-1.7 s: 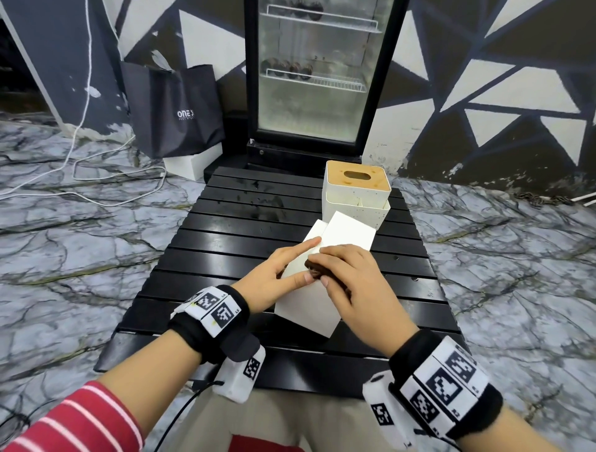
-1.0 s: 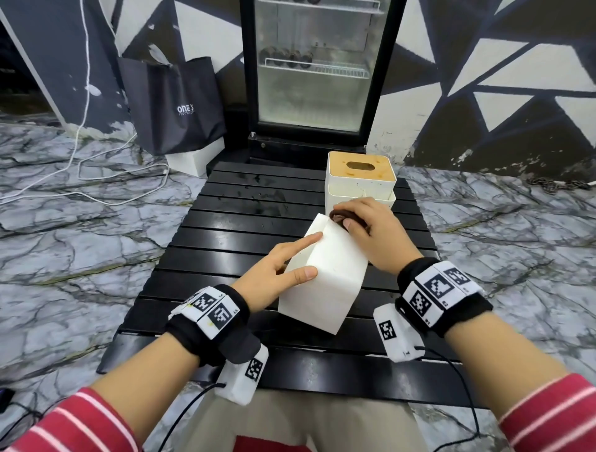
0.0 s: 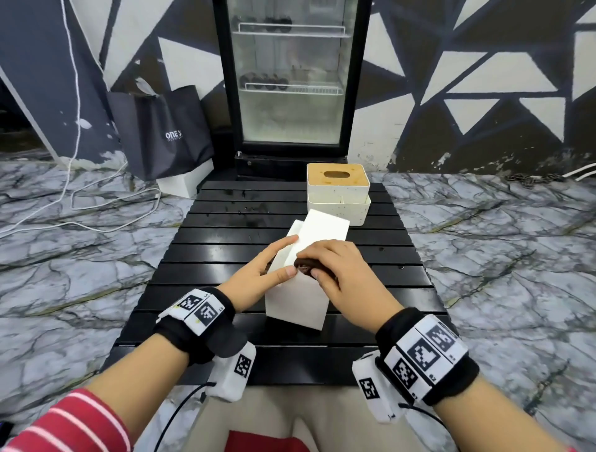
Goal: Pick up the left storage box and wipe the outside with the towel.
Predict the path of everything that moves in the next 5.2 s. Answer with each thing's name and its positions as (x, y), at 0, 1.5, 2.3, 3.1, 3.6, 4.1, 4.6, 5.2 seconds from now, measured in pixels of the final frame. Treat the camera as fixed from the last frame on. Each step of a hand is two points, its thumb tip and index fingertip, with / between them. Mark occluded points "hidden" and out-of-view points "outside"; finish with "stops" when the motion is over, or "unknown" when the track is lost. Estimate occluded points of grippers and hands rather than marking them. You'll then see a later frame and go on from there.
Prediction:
white storage box with wooden lid: (304, 271) (272, 247) (273, 251) stops
dark brown towel: (309, 267) (265, 238) (294, 214) (297, 203) (300, 224) (304, 229) (308, 241) (301, 250)
left hand: (302, 269)/(302, 236) (263, 223)/(256, 210) (274, 232)/(261, 208) (273, 230)/(257, 209) (267, 228)/(249, 211) (274, 229)/(251, 211) (275, 230)/(264, 223) (273, 228)/(257, 228)
right hand: (312, 268)/(297, 258) (268, 250)/(267, 218) (295, 226)/(299, 195) (298, 213)/(301, 186) (300, 234)/(303, 206) (304, 239)/(310, 213) (308, 248)/(313, 224) (301, 257)/(306, 231)

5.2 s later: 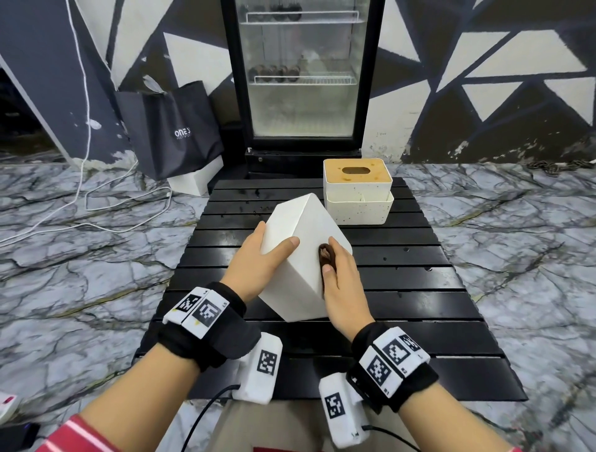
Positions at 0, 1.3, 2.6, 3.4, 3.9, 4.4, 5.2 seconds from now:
white storage box with wooden lid: (303, 258) (305, 259) (315, 276) (321, 282) (317, 289) (329, 292) (323, 282)
dark brown towel: (326, 255) (315, 227) (326, 239) (361, 222) (369, 270) (366, 252) (350, 248)
left hand: (298, 235)/(281, 236) (319, 237)/(304, 231) (344, 284)/(312, 234) (303, 295)/(302, 234) (285, 254)/(270, 217) (361, 284)/(326, 236) (340, 280)/(319, 233)
right hand: (327, 263)/(330, 235) (317, 237)/(318, 206) (323, 241)/(309, 225) (358, 224)/(346, 211) (364, 272)/(348, 258) (357, 258)/(362, 245) (346, 252)/(339, 232)

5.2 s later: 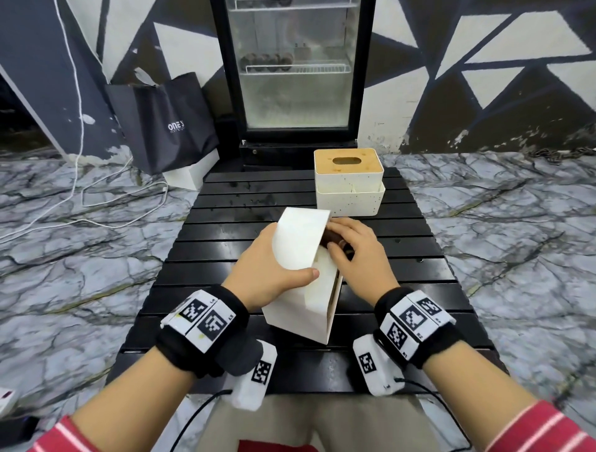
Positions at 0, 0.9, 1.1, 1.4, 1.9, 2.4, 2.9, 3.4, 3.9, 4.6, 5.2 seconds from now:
white storage box with wooden lid: (304, 275) (306, 275) (308, 273) (310, 269) (309, 269) (311, 268) (311, 269) (313, 270) (317, 269) (311, 269) (310, 276)
dark brown towel: (335, 240) (338, 242) (342, 232) (359, 260) (340, 288) (339, 294) (341, 303) (353, 303) (386, 307) (388, 335) (388, 335)
left hand: (320, 273)/(301, 225) (318, 270)/(304, 225) (322, 266)/(305, 224) (332, 264)/(311, 231) (326, 257)/(306, 239) (325, 257)/(310, 240) (325, 257)/(308, 238) (330, 259)/(312, 240) (331, 259)/(313, 237) (309, 236)/(291, 207) (279, 229)/(271, 224)
right hand: (330, 245)/(324, 224) (332, 243)/(325, 223) (337, 234)/(329, 217) (351, 261)/(345, 241) (321, 283)/(315, 259) (323, 290)/(318, 262) (326, 297)/(321, 263) (335, 302)/(326, 269) (383, 312)/(369, 297) (356, 274)/(351, 263) (344, 257)/(337, 241)

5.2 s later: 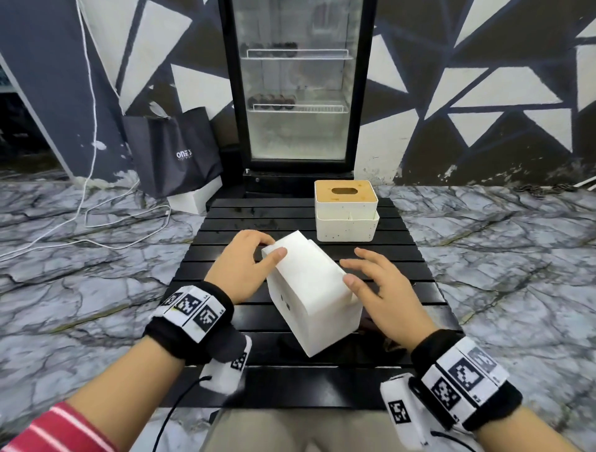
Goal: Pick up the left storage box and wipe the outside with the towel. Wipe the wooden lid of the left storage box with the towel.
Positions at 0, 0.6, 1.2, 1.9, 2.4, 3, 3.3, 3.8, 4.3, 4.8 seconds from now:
white storage box with wooden lid: (312, 293) (285, 305) (279, 317) (297, 305) (300, 310) stops
dark brown towel: (371, 334) (371, 334) (371, 334) (371, 334) (371, 334) (373, 330) (369, 333) (370, 325) (327, 276) (322, 288)
left hand: (286, 250)/(277, 245) (269, 279)/(247, 249) (254, 328)/(239, 263) (263, 341)/(258, 288) (264, 351)/(266, 295) (283, 302)/(263, 268) (283, 302)/(263, 270) (283, 302)/(265, 269) (299, 296)/(269, 258) (299, 295)/(265, 259)
right hand: (344, 275)/(337, 261) (309, 294)/(332, 255) (299, 338)/(331, 262) (318, 347)/(333, 296) (325, 358)/(325, 309) (370, 337)/(366, 306) (368, 347)/(356, 315) (373, 333)/(357, 319) (328, 284)/(318, 263) (330, 297)/(316, 281)

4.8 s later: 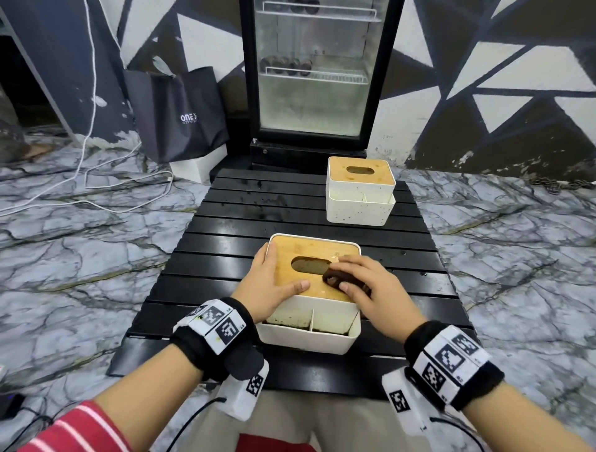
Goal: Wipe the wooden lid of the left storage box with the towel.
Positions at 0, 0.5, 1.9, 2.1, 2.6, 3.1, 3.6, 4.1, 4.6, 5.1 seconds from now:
white storage box with wooden lid: (311, 294) (311, 293) (315, 283) (313, 281) (312, 281) (316, 282) (313, 282) stops
dark brown towel: (344, 280) (344, 290) (354, 271) (337, 287) (344, 250) (335, 299) (348, 248) (345, 290) (343, 271) (344, 268)
left hand: (309, 278)/(273, 237) (309, 278)/(283, 238) (323, 269)/(306, 244) (321, 267)/(301, 236) (318, 266)/(295, 230) (314, 267)/(296, 230) (315, 265)/(296, 229) (302, 247)/(294, 220) (293, 252)/(266, 224) (295, 248)/(276, 220)
right hand: (341, 284)/(328, 265) (341, 296)/(327, 276) (345, 276)/(338, 257) (331, 296)/(322, 277) (343, 254)/(334, 239) (335, 302)/(320, 284) (345, 253)/(335, 238) (340, 298)/(330, 278) (341, 275)/(329, 256) (341, 272)/(328, 255)

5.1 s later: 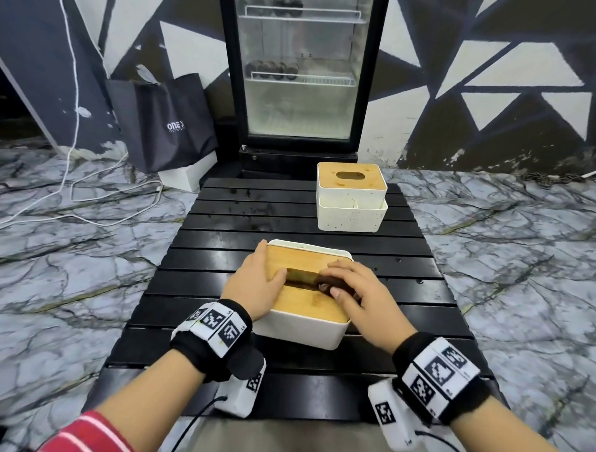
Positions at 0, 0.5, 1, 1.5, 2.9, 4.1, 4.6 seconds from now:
white storage box with wooden lid: (302, 294) (304, 296) (305, 296) (303, 298) (301, 310) (307, 308) (303, 311)
dark brown towel: (334, 284) (331, 312) (337, 274) (338, 278) (317, 276) (301, 322) (322, 274)
left hand: (284, 263)/(263, 233) (286, 264)/(267, 234) (287, 267)/(269, 236) (327, 306)/(298, 256) (291, 277)/(291, 250) (291, 280)/(292, 252) (298, 280)/(292, 255)
right hand: (332, 288)/(318, 270) (332, 320)/(313, 300) (336, 278)/(323, 262) (338, 280)/(329, 263) (325, 278)/(308, 256) (308, 334)/(283, 310) (327, 277)/(310, 259)

